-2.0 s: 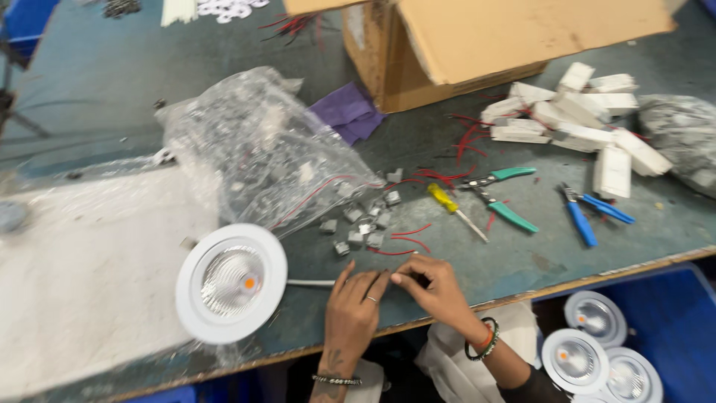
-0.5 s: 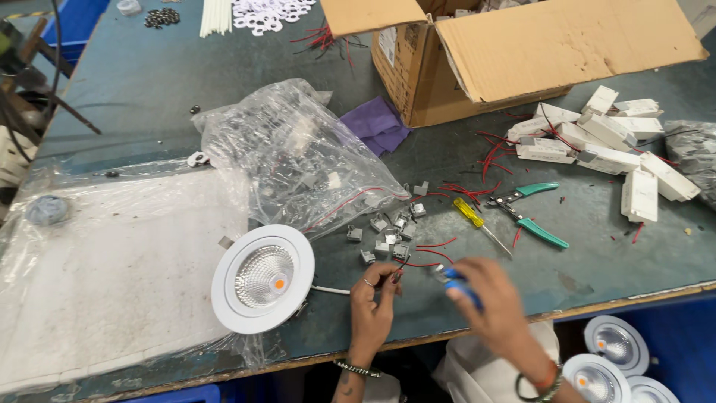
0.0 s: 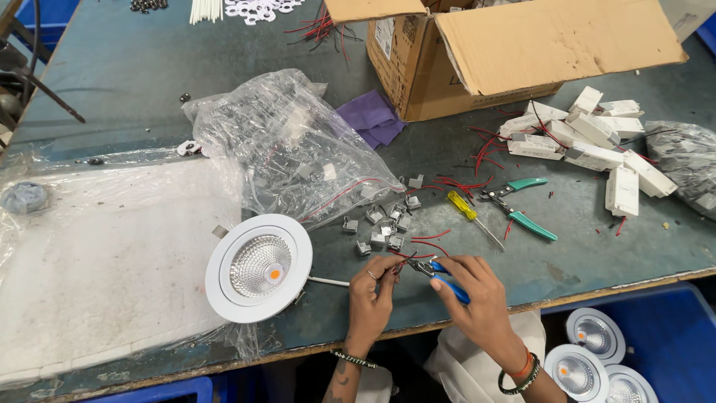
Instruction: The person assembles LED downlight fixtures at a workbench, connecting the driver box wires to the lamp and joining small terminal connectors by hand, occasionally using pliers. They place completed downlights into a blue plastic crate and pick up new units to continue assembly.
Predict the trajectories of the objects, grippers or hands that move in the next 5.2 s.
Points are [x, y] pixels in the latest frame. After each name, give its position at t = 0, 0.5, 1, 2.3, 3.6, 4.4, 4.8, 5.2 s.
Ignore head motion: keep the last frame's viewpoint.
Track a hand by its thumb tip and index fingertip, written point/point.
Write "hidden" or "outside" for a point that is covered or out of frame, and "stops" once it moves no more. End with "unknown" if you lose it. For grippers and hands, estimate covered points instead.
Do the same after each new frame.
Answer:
blue-handled wire cutters: [444, 278] [445, 276] [571, 209] [582, 229] stops
green-handled wire stripper: [518, 204] [518, 204] [518, 204] [486, 235] [410, 267] [412, 267] stops
left hand: [393, 270]/[402, 258] [397, 268]/[404, 258] [389, 267]/[388, 261] [392, 266]/[395, 261] [369, 256]/[372, 249] [374, 255]/[380, 252] stops
right hand: [434, 281]/[439, 259] [435, 277]/[437, 263] [555, 208]/[572, 194] [463, 240]/[469, 233] [396, 286]/[410, 232] [399, 283]/[413, 238] [399, 284]/[413, 243] [405, 279]/[417, 235]

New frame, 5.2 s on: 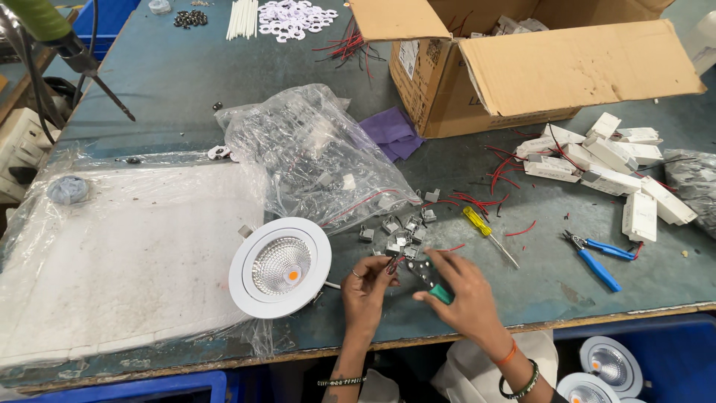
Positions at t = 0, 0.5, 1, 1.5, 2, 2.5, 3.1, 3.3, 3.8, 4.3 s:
green-handled wire stripper: [431, 281] [432, 283] [431, 279] [431, 274] [436, 275] [528, 235] [571, 228] stops
left hand: [391, 268]/[390, 261] [393, 269]/[394, 258] [395, 269]/[396, 259] [394, 268]/[394, 258] [394, 268]/[394, 259] [401, 271]/[404, 267] [404, 272]/[411, 272] [410, 274]/[415, 280] [414, 273]/[418, 275] [419, 278]/[420, 274]
right hand: [417, 294]/[431, 251] [416, 297]/[433, 247] [417, 292]/[434, 247] [415, 288]/[433, 246] [419, 286]/[435, 250] [506, 242]/[541, 213] [432, 276]/[428, 272] [439, 274]/[428, 266] [432, 269]/[431, 264] [434, 269]/[438, 283]

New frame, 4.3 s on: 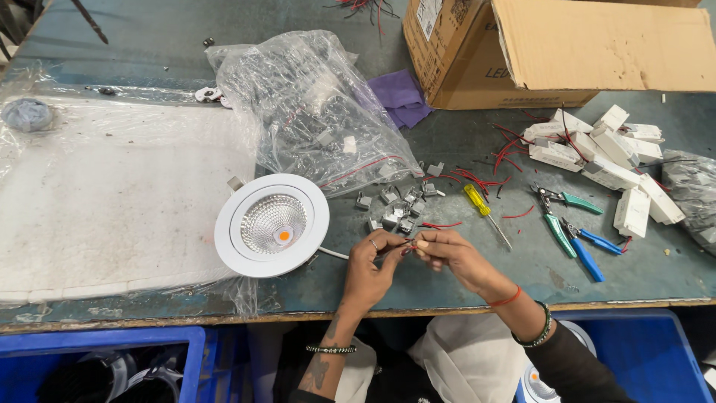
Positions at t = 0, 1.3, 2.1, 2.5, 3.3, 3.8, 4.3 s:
left hand: [403, 250]/[404, 246] [407, 254]/[410, 249] [403, 247]/[409, 244] [403, 250]/[404, 261] [415, 247]/[416, 242] [405, 241]/[409, 234] [400, 237]/[402, 237]
right hand: [419, 243]/[421, 257] [428, 249]/[430, 259] [480, 224]/[479, 207] [422, 242]/[418, 238] [429, 244]/[432, 240] [509, 176]/[505, 187] [428, 244]/[414, 235]

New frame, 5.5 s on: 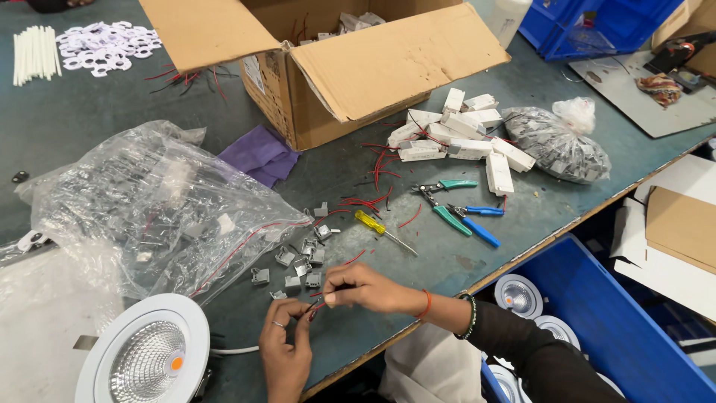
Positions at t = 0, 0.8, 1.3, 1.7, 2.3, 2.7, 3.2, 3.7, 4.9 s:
white round LED downlight with cable: [143, 356] [147, 359] [144, 360] [154, 363] [157, 357] [156, 357] [146, 370] [150, 364] [155, 355]
white LED driver box: [499, 175] [499, 175] [504, 168] [404, 257] [313, 333] stops
yellow-handled screwdriver: [384, 231] [384, 231] [384, 231] [384, 231] [384, 231] [384, 231] [384, 231] [384, 231] [371, 220]
left hand: [308, 315]/[306, 310] [300, 307]/[297, 302] [295, 308]/[291, 300] [301, 304]/[300, 295] [300, 304]/[296, 297] [300, 306]/[301, 300] [308, 317]/[303, 315] [308, 323]/[308, 314] [303, 317]/[301, 315]
right hand: [329, 301]/[333, 305] [367, 218]/[366, 209] [501, 179]/[517, 169] [425, 243]/[403, 240] [380, 250]/[378, 230] [325, 300]/[305, 297] [325, 316]/[320, 310] [327, 323]/[328, 315] [371, 221]/[365, 207]

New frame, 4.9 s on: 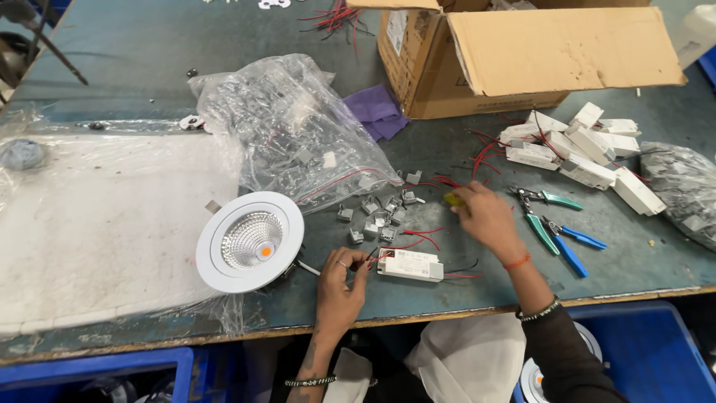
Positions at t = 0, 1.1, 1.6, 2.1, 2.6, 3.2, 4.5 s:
yellow-handled screwdriver: [459, 203] [463, 257] [428, 260] [423, 260] [420, 260] [412, 256] [449, 268]
left hand: [367, 264]/[366, 261] [374, 281]/[370, 278] [376, 282]/[371, 280] [376, 282]/[371, 280] [377, 282]/[372, 281] [379, 281]/[374, 279] [379, 273]/[378, 267]
right hand: [454, 207]/[452, 192] [483, 226]/[471, 261] [465, 217]/[448, 262] [457, 220]/[443, 263] [453, 221]/[440, 264] [429, 230]/[430, 270] [422, 262]/[428, 271]

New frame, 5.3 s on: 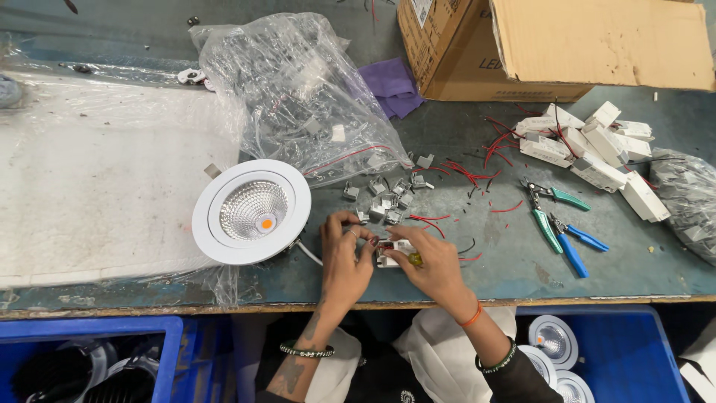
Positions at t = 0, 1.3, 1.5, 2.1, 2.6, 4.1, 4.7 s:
yellow-handled screwdriver: [414, 259] [412, 258] [411, 257] [430, 238] [424, 236] [420, 237] [454, 198]
left hand: [371, 243]/[369, 240] [364, 254]/[366, 248] [368, 254]/[368, 247] [376, 256]/[374, 252] [379, 256]/[376, 253] [380, 260]/[383, 250] [358, 242]/[356, 222]
right hand: [385, 251]/[391, 228] [414, 254]/[395, 235] [412, 254]/[394, 236] [485, 193]/[456, 231] [468, 189]/[448, 230] [448, 205]/[434, 241] [440, 196]/[447, 196]

